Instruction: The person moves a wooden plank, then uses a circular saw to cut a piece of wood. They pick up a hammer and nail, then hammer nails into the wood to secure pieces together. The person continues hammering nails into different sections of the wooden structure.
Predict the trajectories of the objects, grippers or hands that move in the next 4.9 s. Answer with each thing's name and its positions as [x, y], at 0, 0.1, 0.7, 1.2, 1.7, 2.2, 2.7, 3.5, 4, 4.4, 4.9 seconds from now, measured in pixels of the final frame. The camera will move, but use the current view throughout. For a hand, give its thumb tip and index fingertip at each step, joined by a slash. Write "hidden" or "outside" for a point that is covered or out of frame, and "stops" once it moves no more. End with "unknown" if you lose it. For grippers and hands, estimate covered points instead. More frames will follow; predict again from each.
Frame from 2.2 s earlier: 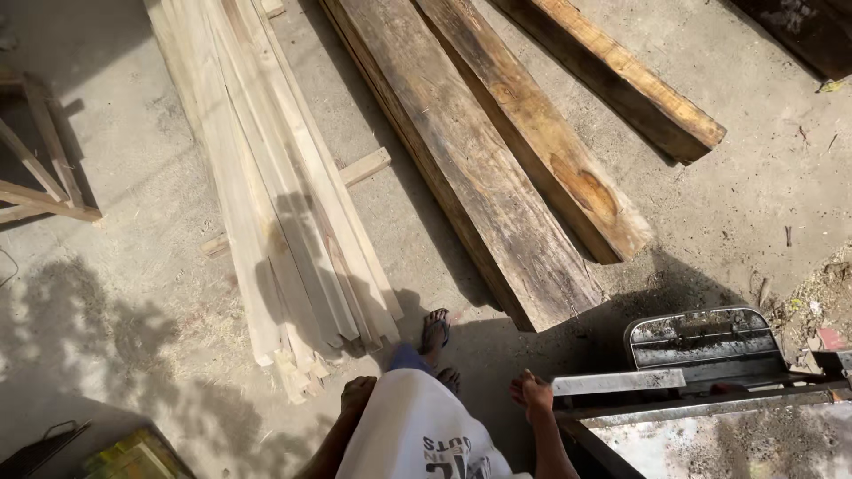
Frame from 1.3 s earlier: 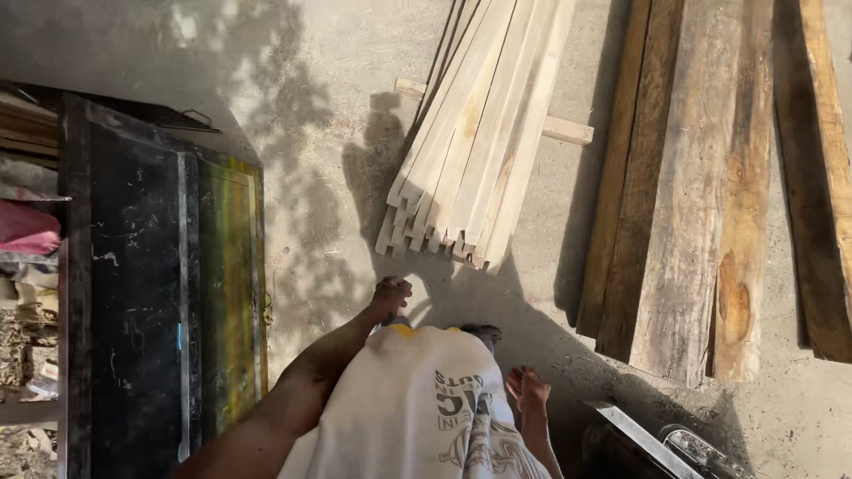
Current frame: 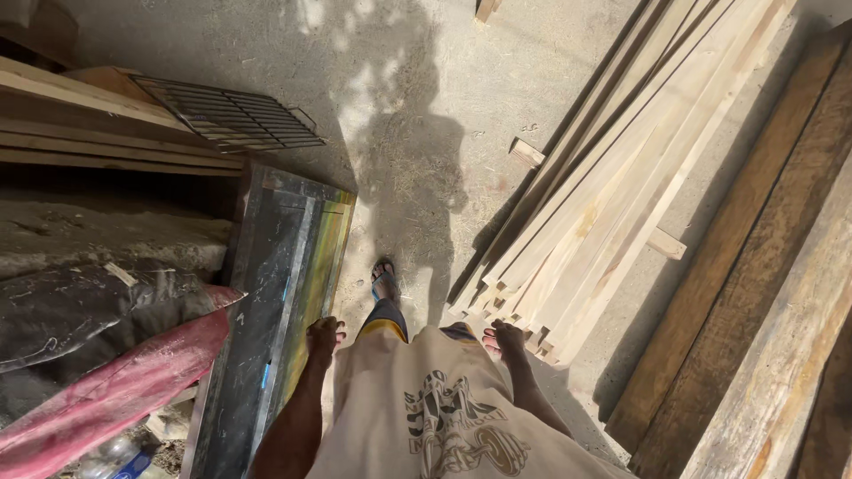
left hand: [333, 307]/[339, 307] [333, 270]/[339, 273] [305, 121]/[308, 128] [287, 39]/[293, 58] outside outside outside outside outside outside outside
right hand: [491, 309]/[485, 313] [480, 292]/[475, 296] [468, 173]/[462, 181] outside outside outside outside outside outside outside outside

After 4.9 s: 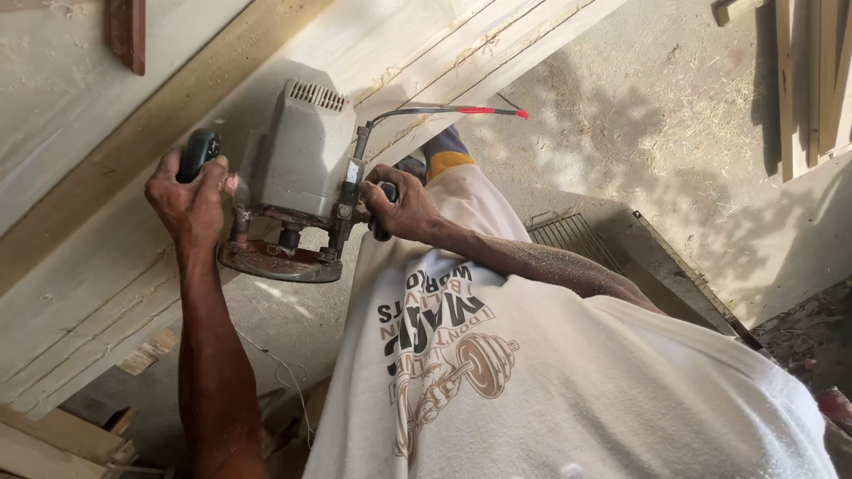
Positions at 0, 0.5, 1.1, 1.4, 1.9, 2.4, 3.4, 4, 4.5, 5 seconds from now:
gray electric router: [300, 180] [353, 116] [203, 328] [152, 452] outside outside outside outside outside outside
left hand: [219, 160]/[212, 152] [275, 77]/[250, 68] [168, 365]/[85, 385] outside outside outside outside outside outside outside
right hand: [365, 188]/[367, 198] [429, 114]/[410, 130] [251, 261]/[228, 270] [200, 354]/[194, 360] [183, 444]/[188, 459] outside outside outside outside outside

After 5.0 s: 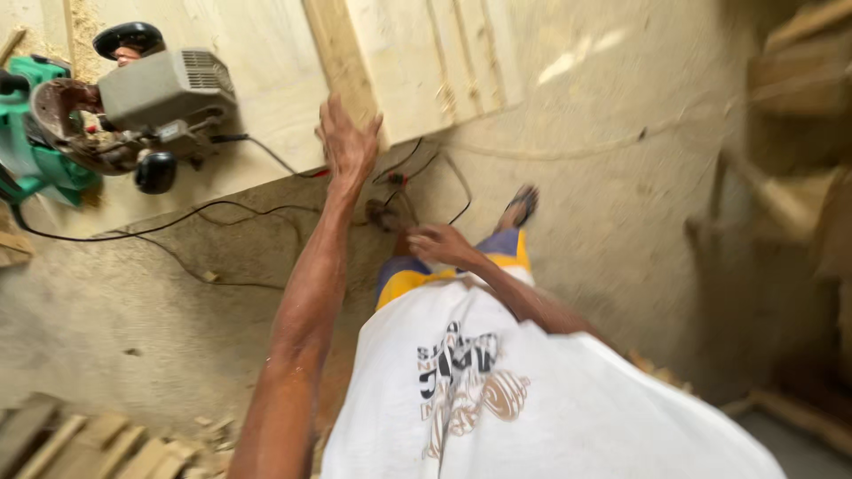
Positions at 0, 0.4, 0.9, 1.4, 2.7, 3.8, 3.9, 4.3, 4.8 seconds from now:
left hand: [379, 125]/[338, 100] [357, 120]/[327, 111] [357, 132]/[326, 135] outside outside outside outside outside outside
right hand: [421, 247]/[418, 237] [749, 226]/[742, 226] [709, 120]/[701, 125] outside outside outside outside outside outside

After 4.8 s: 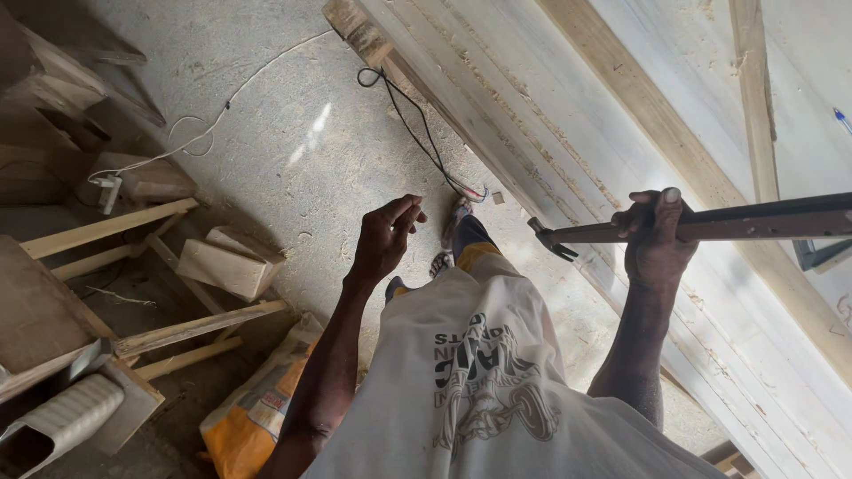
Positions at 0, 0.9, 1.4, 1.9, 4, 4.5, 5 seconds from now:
wooden-handled claw hammer: [692, 226] hidden hidden hidden hidden hidden [643, 106]

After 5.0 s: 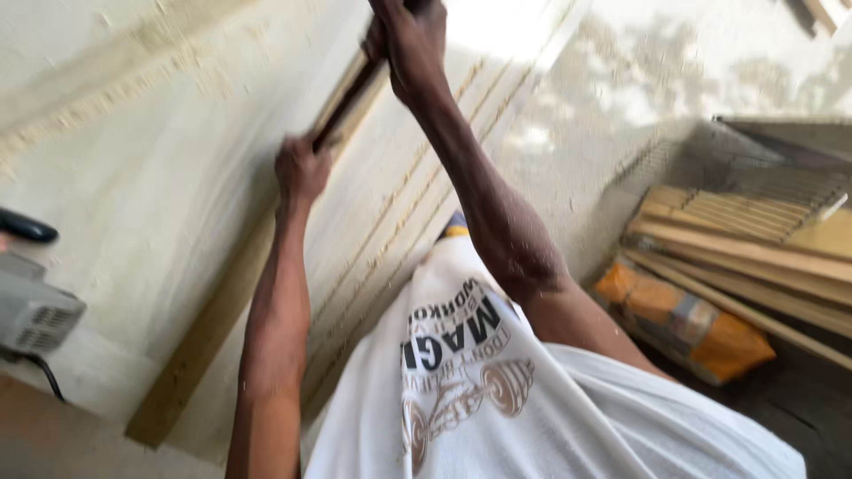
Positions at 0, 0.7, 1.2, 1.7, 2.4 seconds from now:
wooden-handled claw hammer: [362, 80] outside outside outside outside
left hand: [335, 148]/[323, 132] [428, 39]/[413, 4] outside outside outside
right hand: [366, 6]/[372, 27] outside outside outside outside

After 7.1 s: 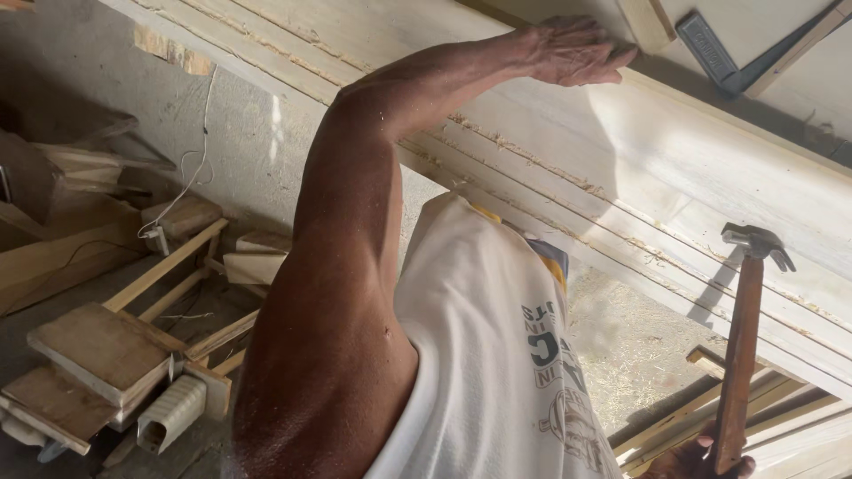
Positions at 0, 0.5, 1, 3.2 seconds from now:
wooden-handled claw hammer: [741, 346] [672, 288] [547, 304] outside
long narrow wooden plank: [666, 93] [476, 25] outside outside
short thin wooden stick: [799, 48] hidden hidden [639, 13]
right hand: outside/[748, 450] [592, 316]/[588, 307] [441, 292]/[446, 291] [605, 41]/[601, 51]

